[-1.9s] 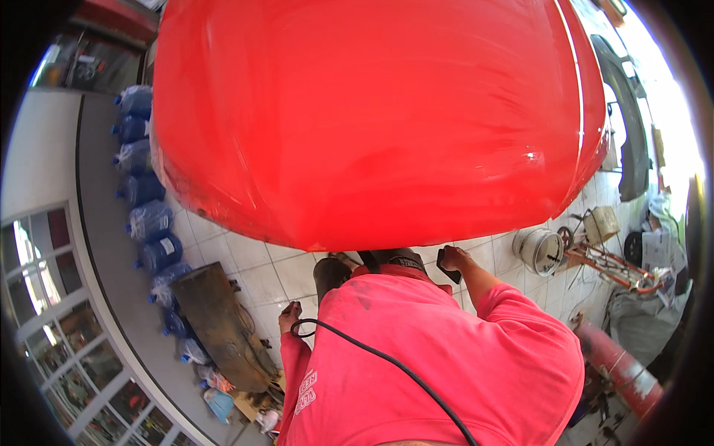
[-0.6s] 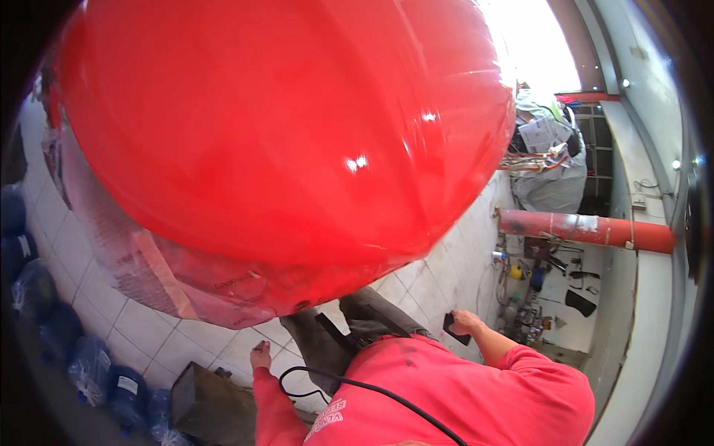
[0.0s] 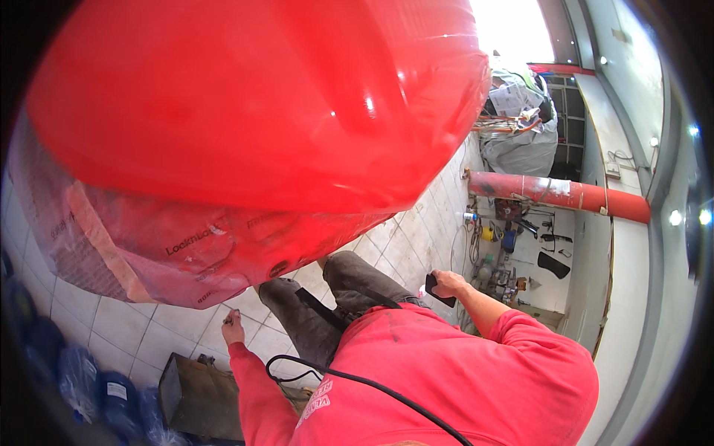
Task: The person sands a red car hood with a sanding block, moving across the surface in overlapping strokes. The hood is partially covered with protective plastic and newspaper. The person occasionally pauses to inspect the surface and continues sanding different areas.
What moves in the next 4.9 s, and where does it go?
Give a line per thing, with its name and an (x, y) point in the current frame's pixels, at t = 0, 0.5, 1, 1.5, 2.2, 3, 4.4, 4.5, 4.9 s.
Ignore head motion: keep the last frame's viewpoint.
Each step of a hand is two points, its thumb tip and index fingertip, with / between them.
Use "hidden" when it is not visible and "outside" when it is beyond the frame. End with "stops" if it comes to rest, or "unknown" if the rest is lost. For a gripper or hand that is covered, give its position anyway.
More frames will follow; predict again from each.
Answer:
black sanding block: (438, 290) (426, 289) (412, 303) (396, 307) (403, 213) (399, 259) (470, 183) (473, 175) (454, 151)
left hand: (235, 311)/(237, 312) (229, 307)/(229, 306) (217, 299)/(221, 306) (204, 296)/(197, 285) (272, 323)/(262, 322) (259, 246)/(251, 241) (469, 186)/(473, 179) (474, 176)/(478, 168) (451, 151)/(459, 142)
right hand: (434, 289)/(434, 279) (422, 289)/(421, 278) (409, 302)/(409, 293) (394, 306)/(393, 298) (402, 210)/(399, 202) (401, 251)/(398, 249) (440, 265)/(434, 266) (428, 278)/(422, 281) (423, 300)/(413, 305)

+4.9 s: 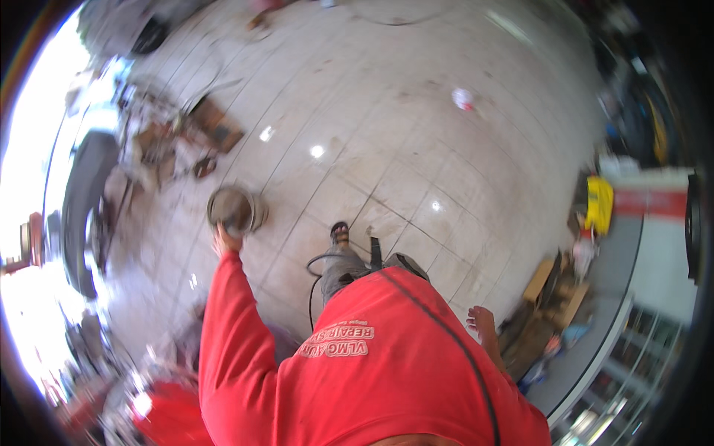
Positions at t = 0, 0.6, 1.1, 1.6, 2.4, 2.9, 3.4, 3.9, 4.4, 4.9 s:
black sanding block: (233, 224) (358, 150) hidden hidden hidden outside hidden hidden hidden hidden
left hand: (239, 238)/(216, 224) (369, 159)/(365, 150) (340, 140)/(332, 145) (408, 16)/(405, 18) (447, 39)/(441, 41) outside (480, 1)/(479, 1) outside outside outside
right hand: (468, 307)/(471, 304) (443, 266)/(442, 269) (486, 94)/(486, 95) (490, 152)/(487, 158) (533, 78)/(530, 74) (532, 57)/(530, 62) (543, 19)/(542, 23) (539, 25)/(537, 27) (544, 19)/(544, 22) outside/(543, 1)

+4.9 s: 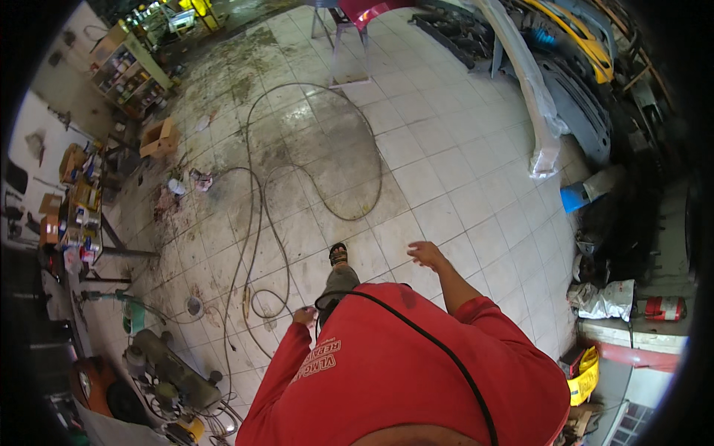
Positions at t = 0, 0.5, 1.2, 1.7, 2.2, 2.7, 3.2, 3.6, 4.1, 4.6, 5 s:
black sanding block: hidden hidden hidden hidden hidden (321, 79) (328, 57) hidden hidden hidden hidden
left hand: (314, 308)/(315, 312) (304, 211)/(296, 212) (350, 209)/(344, 218) (328, 169)/(325, 176) (301, 170)/(297, 177) (329, 73)/(329, 82) (335, 47)/(329, 61) (335, 50)/(331, 59) (329, 42)/(324, 50) (327, 42)/(321, 51) (336, 56)/(329, 65)
right hand: (406, 253)/(407, 246) (449, 266)/(446, 264) (447, 129)/(445, 128) (482, 192)/(480, 197) (412, 89)/(414, 90) (430, 111)/(436, 118) (434, 96)/(440, 106) (420, 78)/(425, 86) (423, 109)/(430, 121) (449, 112)/(457, 121) (425, 42)/(425, 56)

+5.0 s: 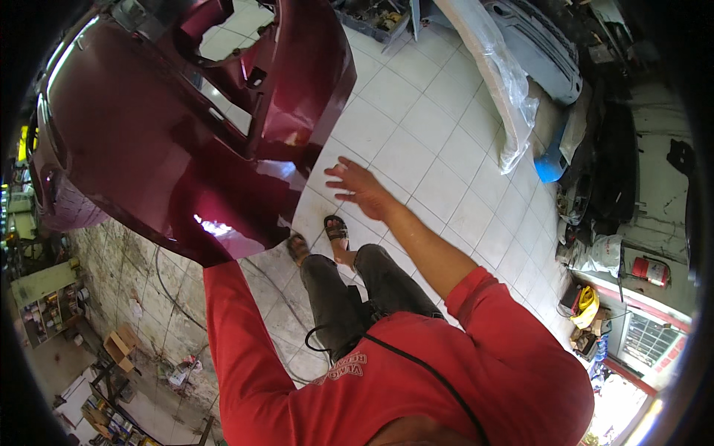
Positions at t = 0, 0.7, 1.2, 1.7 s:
black sanding block: hidden hidden (300, 249) (354, 262)
left hand: (196, 217)/(198, 220) (245, 225)/(241, 226) (307, 240)/(297, 244) (368, 257)/(352, 258)
right hand: (335, 169)/(339, 161) (402, 278)/(401, 255) (497, 296)/(498, 286) (505, 292)/(494, 273)

